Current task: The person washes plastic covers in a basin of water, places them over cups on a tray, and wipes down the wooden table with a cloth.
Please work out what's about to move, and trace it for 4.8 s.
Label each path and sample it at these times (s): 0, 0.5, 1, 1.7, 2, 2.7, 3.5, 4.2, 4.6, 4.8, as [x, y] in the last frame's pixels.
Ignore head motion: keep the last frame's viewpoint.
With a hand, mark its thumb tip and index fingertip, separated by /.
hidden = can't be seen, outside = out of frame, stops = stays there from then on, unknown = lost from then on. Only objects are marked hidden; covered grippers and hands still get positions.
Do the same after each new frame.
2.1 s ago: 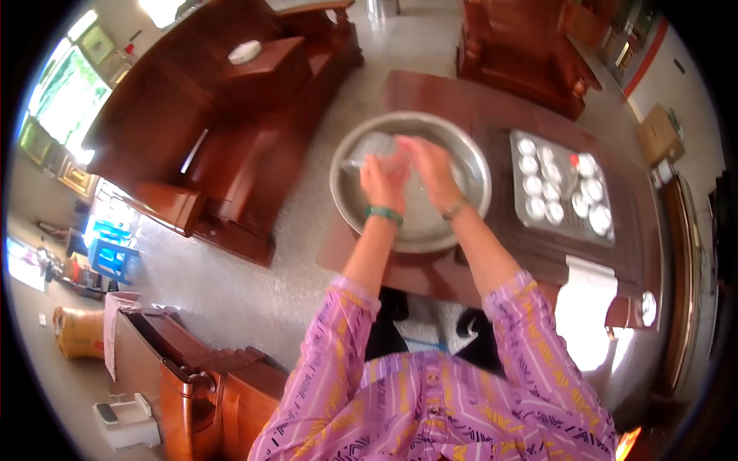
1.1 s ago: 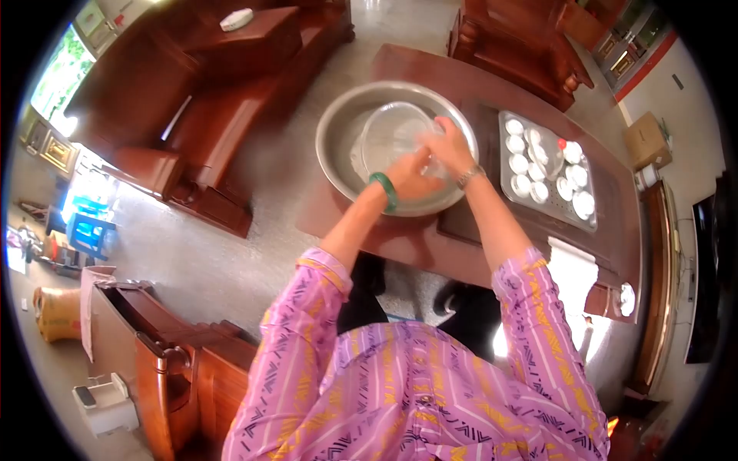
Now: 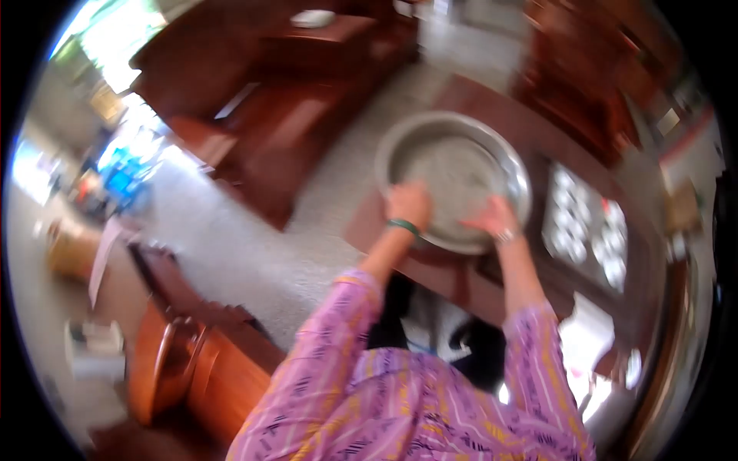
left hand: [422, 199]/[418, 192] [425, 208]/[418, 203] [427, 207]/[417, 207] [426, 208]/[418, 204] [425, 207]/[418, 203] [425, 206]/[417, 203] [429, 208]/[418, 202] [431, 206]/[415, 196] [426, 208]/[416, 203] [426, 209]/[417, 205]
right hand: [486, 197]/[478, 193] [484, 197]/[489, 193] [482, 196]/[483, 195] [485, 198]/[493, 193] [485, 201]/[495, 193] [485, 201]/[494, 195] [485, 201]/[492, 195] [486, 197]/[499, 185] [484, 199]/[499, 189] [485, 192]/[506, 178]

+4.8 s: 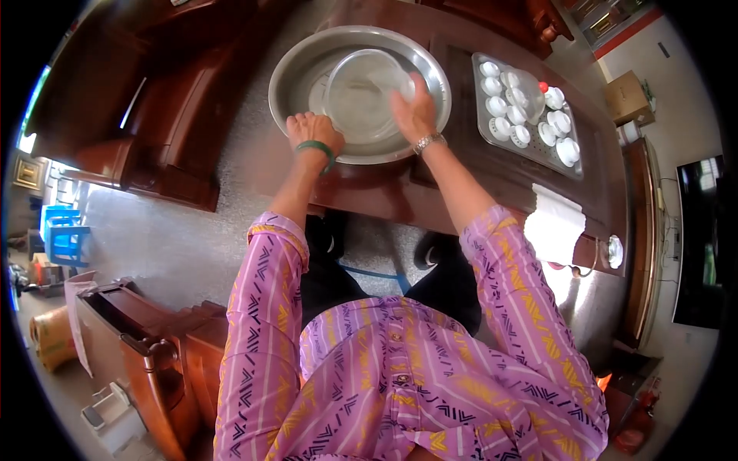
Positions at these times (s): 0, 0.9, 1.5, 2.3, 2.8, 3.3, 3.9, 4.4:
clear ribbed plastic cover: [369, 91] [378, 89] [382, 80] [382, 25] [386, 30] [378, 56] [378, 40] [395, 10]
left hand: [331, 131]/[321, 129] [339, 123]/[327, 106] [337, 124]/[327, 123] [335, 125]/[326, 129] [336, 127]/[326, 129] [337, 126]/[327, 124] [335, 125]/[327, 123] [281, 73]/[312, 79]
right hand: [392, 92]/[414, 73] [398, 96]/[414, 100] [358, 105]/[364, 105] [447, 18]/[434, 22] [454, 24]/[444, 26] [434, 47]/[420, 56] [406, 33]/[403, 49] [382, 45]/[391, 43]

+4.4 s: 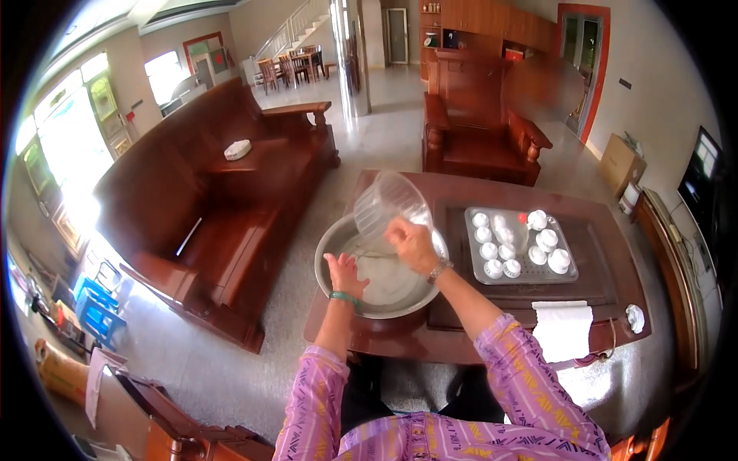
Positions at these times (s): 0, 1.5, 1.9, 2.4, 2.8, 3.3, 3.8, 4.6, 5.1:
clear ribbed plastic cover: [391, 210] [361, 252] [374, 249] [509, 205] [566, 234] [558, 235] [551, 236] stops
left hand: [324, 253]/[345, 255] [335, 264]/[349, 257] [322, 262]/[349, 254] [375, 296]/[371, 296] [382, 297]/[374, 303] [383, 297]/[374, 303] [384, 296]/[375, 302] [385, 297]/[375, 302] [377, 299]/[368, 297]
right hand: [386, 236]/[391, 233] [377, 289]/[366, 288] [375, 280]/[376, 278] [518, 223]/[520, 220] [576, 251]/[572, 249] [568, 254]/[564, 253] [560, 258]/[552, 256] [437, 253]/[432, 260] [385, 310]/[386, 309]

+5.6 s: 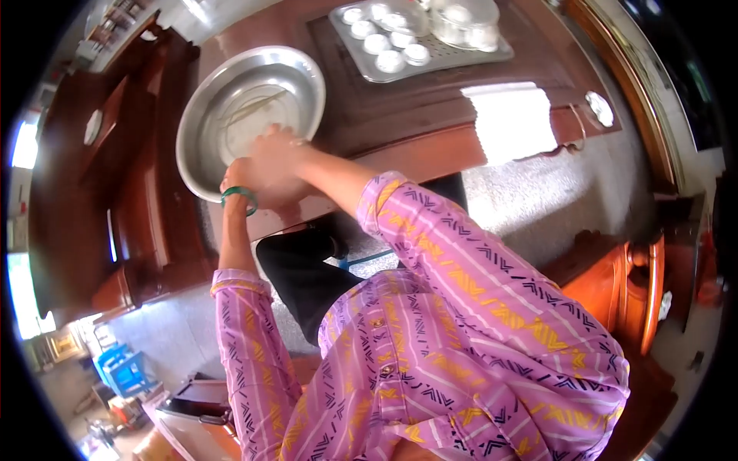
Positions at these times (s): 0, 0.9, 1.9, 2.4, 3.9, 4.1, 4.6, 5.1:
crumpled white wiping cloth: [598, 108] [598, 108] [598, 108] [598, 108] [549, 76] [536, 75] [519, 54] [539, 58]
left hand: [258, 168]/[252, 169] [256, 159]/[238, 142] [259, 152]/[227, 128] [246, 158]/[227, 141] [245, 162]/[231, 158] [246, 163]/[234, 163] stops
right hand: [265, 170]/[264, 152] [259, 163]/[255, 148] [253, 162]/[243, 129] [518, 54]/[504, 52] [545, 82]/[549, 70] [540, 82]/[533, 75] [517, 60]/[510, 46] [540, 58]/[541, 56]

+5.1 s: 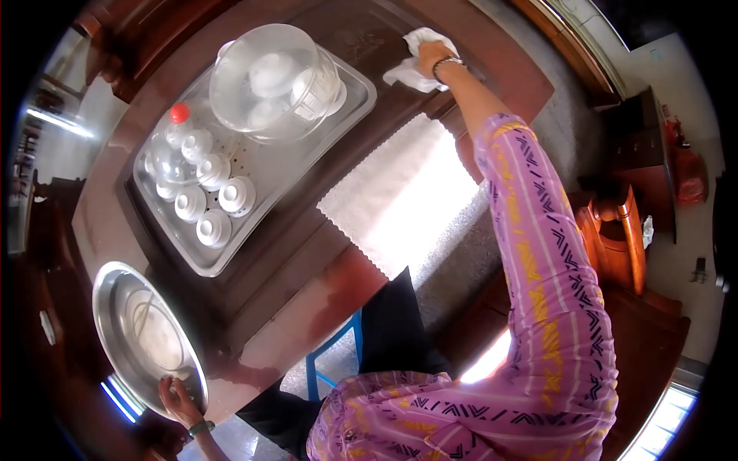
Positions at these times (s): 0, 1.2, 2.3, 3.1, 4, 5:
crumpled white wiping cloth: [420, 60] [206, 302] [138, 223] [173, 243] [143, 210] [172, 212]
right hand: [421, 59]/[422, 53] [209, 310]/[206, 297] [154, 238]/[151, 223] [187, 258]/[182, 245] [163, 223]/[151, 213] [173, 225]/[168, 201]

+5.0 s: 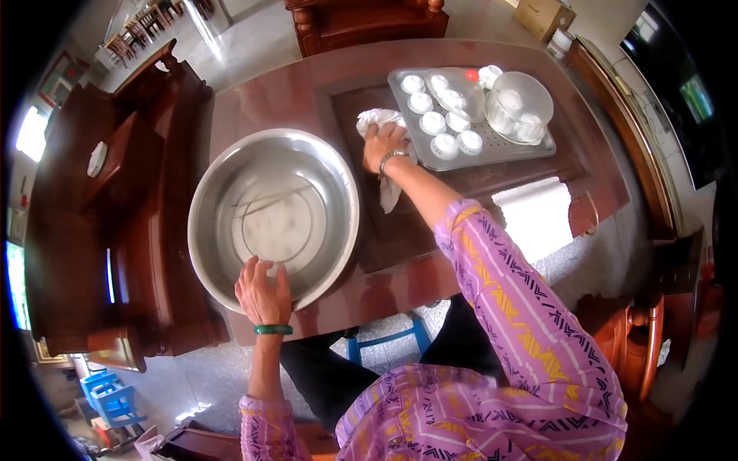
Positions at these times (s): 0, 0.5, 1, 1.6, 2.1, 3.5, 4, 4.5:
crumpled white wiping cloth: [382, 138] [342, 105] [371, 171] [344, 96] [368, 176] [428, 225] [440, 230] [409, 253]
right hand: [372, 148]/[377, 130] [342, 125]/[327, 109] [379, 189]/[382, 188] [341, 103]/[330, 92] [368, 192]/[371, 189] [421, 219]/[419, 218] [440, 231]/[437, 219] [406, 265]/[398, 252]

